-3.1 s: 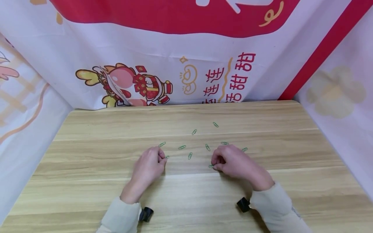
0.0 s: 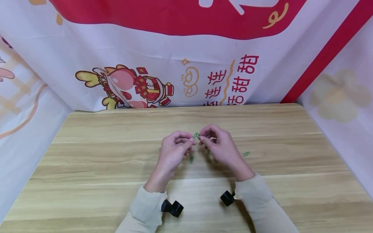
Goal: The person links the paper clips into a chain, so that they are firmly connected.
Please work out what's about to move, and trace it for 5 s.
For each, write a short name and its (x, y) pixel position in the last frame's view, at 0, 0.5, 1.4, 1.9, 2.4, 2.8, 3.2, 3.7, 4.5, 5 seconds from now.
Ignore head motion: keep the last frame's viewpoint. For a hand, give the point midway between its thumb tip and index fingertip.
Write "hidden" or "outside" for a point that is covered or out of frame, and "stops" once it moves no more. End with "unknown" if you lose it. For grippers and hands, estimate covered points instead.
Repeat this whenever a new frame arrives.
green paper clip: (198, 136) (198, 137) (199, 136) (199, 134) (200, 134) (201, 136) (198, 137) (196, 137) (186, 133) (184, 134)
left hand: (190, 138) (191, 138) (191, 138) (193, 140) (193, 140) (193, 141) (194, 139) (191, 139) (184, 136) (182, 136)
right hand: (197, 136) (197, 137) (197, 135) (198, 134) (199, 133) (199, 131) (196, 134) (196, 135) (185, 158) (185, 159)

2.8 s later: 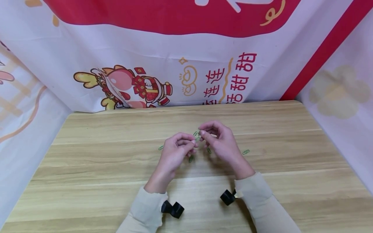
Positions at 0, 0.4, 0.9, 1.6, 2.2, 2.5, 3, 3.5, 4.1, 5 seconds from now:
green paper clip: (200, 135) (197, 136) (195, 136) (185, 132) (183, 133) (186, 134) (187, 135) (185, 135) (182, 134) (189, 136)
green paper clip: (191, 159) (191, 159) (191, 159) (190, 158) (187, 158) (189, 160) (189, 160) (189, 161) (190, 158) (195, 135)
left hand: (192, 140) (193, 138) (190, 138) (183, 135) (181, 136) (184, 137) (185, 139) (182, 138) (180, 137) (187, 139)
right hand: (197, 130) (195, 133) (194, 134) (185, 157) (184, 158) (185, 159) (186, 160) (186, 161) (187, 155) (196, 136)

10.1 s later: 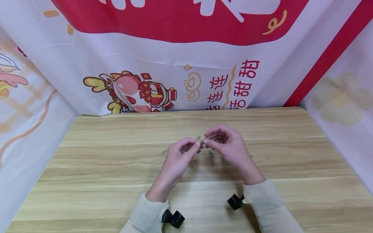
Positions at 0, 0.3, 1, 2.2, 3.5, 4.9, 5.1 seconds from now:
green paper clip: (211, 154) (211, 154) (209, 154) (204, 140) stops
right hand: (202, 138) (203, 136) (208, 154) (203, 140) stops

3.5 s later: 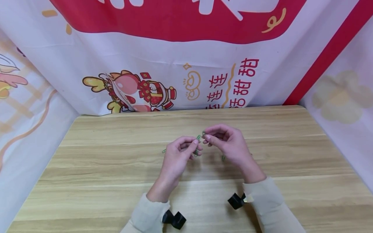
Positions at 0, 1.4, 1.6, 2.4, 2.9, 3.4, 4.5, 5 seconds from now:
right hand: (203, 134) (203, 135) (202, 137) (201, 140) (201, 140) (207, 133) (217, 151) (221, 155)

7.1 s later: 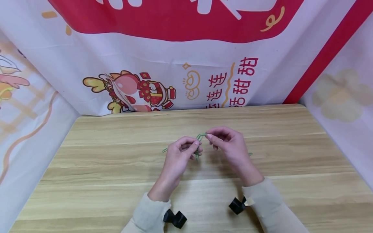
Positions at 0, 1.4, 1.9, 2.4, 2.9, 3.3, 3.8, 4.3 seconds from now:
green paper clip: (203, 135) (203, 135) (202, 135) (205, 137) (204, 142) (198, 137) (195, 136) (194, 135)
left hand: (197, 142) (196, 142) (194, 141) (194, 141) (200, 145) (194, 140) (191, 139) (190, 139)
right hand: (205, 134) (202, 135) (203, 135) (206, 135) (203, 139) (218, 136) (229, 153) (228, 153)

